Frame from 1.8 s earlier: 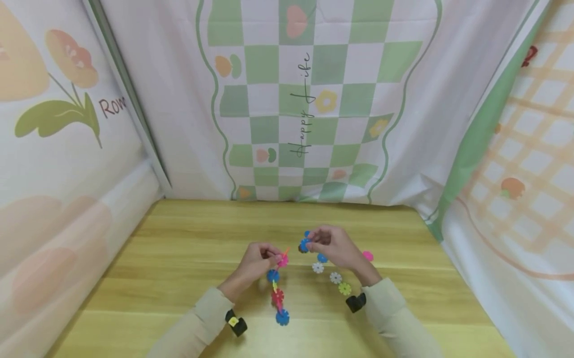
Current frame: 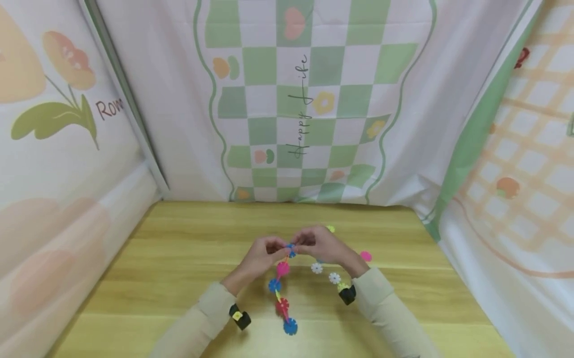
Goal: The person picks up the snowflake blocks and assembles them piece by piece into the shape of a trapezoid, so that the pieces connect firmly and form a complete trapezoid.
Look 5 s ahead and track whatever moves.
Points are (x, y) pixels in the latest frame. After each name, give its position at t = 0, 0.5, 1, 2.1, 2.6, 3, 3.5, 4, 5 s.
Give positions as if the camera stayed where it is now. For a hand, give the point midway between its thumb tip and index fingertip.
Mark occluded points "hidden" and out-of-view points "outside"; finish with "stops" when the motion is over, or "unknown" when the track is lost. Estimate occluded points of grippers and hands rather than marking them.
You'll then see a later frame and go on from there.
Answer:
multicolored snowflake block chain: (279, 296) (280, 282) (280, 276) (284, 276) (287, 278) (291, 277) stops
blue snowflake block: (291, 250) (281, 238) (278, 233) (281, 232) (283, 233) (279, 238) (274, 241) stops
white snowflake block: (317, 267) (315, 268) (313, 261) (289, 239) (286, 239) (286, 243) (282, 245) stops
left hand: (302, 250) (292, 239) (288, 234) (292, 233) (293, 236) (298, 242) (296, 246) stops
right hand: (304, 248) (326, 265) (324, 261) (303, 242) (301, 242) (300, 245) (309, 243) (312, 249) (316, 247)

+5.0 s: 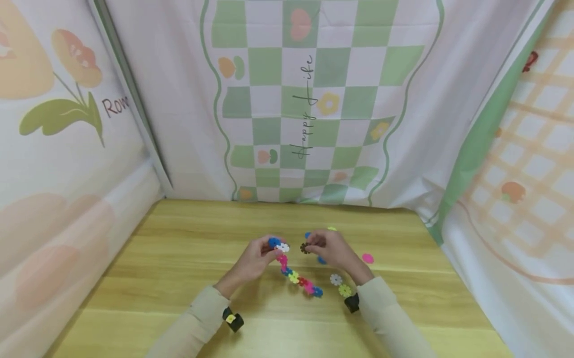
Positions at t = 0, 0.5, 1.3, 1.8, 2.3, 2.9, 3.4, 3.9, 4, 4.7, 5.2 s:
blue snowflake block: (274, 243) (276, 242) (276, 243) (276, 243) (271, 254) (264, 251) (264, 252) (265, 253) (266, 253) (269, 252) hidden
white snowflake block: (283, 248) (285, 247) (285, 247) (284, 247) (278, 254) (270, 250) stops
brown snowflake block: (305, 248) (300, 249) (294, 250) (293, 249) (286, 251) (280, 248) (280, 249) stops
blue snowflake block: (321, 260) (321, 260) (321, 260) (321, 260) (321, 260) (321, 260) (321, 259) (314, 251) (311, 249) (295, 248) (292, 251)
right hand: (318, 248) (315, 251) (308, 252) (306, 250) (300, 252) (331, 246) (334, 261) (327, 250) (324, 248) (310, 246) (306, 250)

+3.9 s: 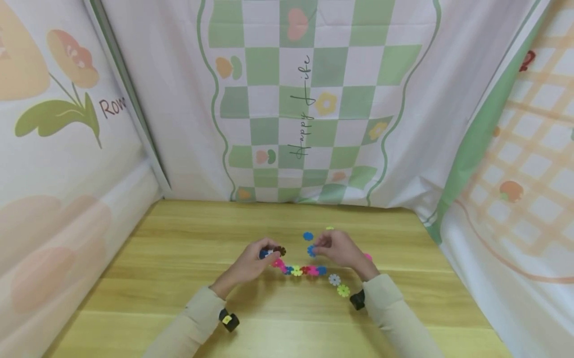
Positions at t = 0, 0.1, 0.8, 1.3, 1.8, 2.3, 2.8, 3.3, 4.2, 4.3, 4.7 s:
blue snowflake block: (312, 251) (310, 249) (293, 249) (290, 251) (289, 251) (287, 251) (283, 251) (284, 251) (287, 251) stops
blue snowflake block: (321, 246) (321, 246) (321, 246) (321, 246) (321, 246) (321, 246) (321, 245) (321, 244) (304, 241) (301, 243) (297, 246)
right hand: (325, 250) (323, 248) (308, 246) (304, 250) (305, 247) (318, 234) (332, 244) (332, 243) (317, 241) (314, 243) (311, 246)

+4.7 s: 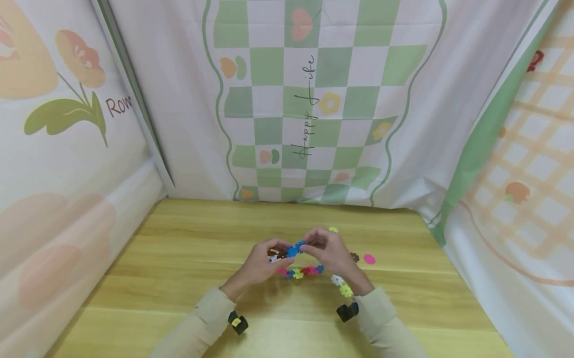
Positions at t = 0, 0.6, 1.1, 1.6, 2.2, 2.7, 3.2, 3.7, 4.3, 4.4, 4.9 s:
blue snowflake block: (300, 246) (297, 249) (290, 251) stops
blue snowflake block: (310, 235) (310, 235) (310, 235) (310, 235) (310, 235) (308, 235) (306, 242) (300, 245) stops
right hand: (313, 245) (310, 250) (313, 243) (328, 232) (324, 236) (322, 235) (319, 241) (315, 244) stops

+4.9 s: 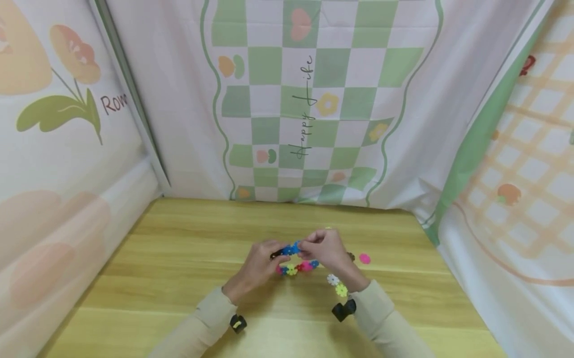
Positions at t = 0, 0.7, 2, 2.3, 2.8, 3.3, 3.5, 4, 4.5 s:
blue snowflake block: (295, 248) (292, 244) (285, 241) (286, 241) (291, 244) (295, 246) stops
yellow snowflake block: hidden hidden (328, 230) (326, 231) (314, 229) (304, 239) (302, 241) stops
right hand: (312, 244) (308, 240) (340, 232) (338, 230) (327, 228) (318, 237) (316, 239) (312, 241) (329, 241)

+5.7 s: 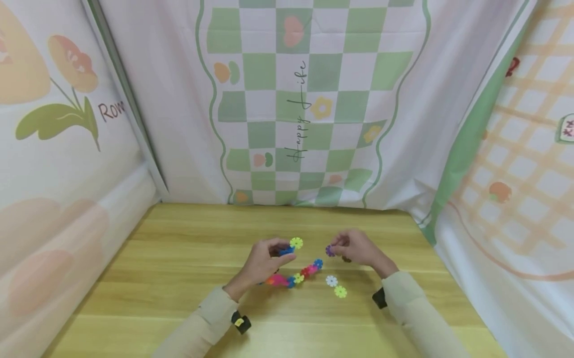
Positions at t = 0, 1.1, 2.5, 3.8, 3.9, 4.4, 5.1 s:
purple snowflake block: (330, 250) (307, 236) (297, 237) (294, 239) stops
white snowflake block: (331, 281) (331, 281) (331, 281) (325, 261) (321, 252) (306, 229) (299, 234)
left hand: (306, 252) (311, 251) (314, 240) (309, 242) stops
right hand: (344, 250) (321, 233) (322, 233) (337, 260) (334, 250) (319, 228) (312, 233)

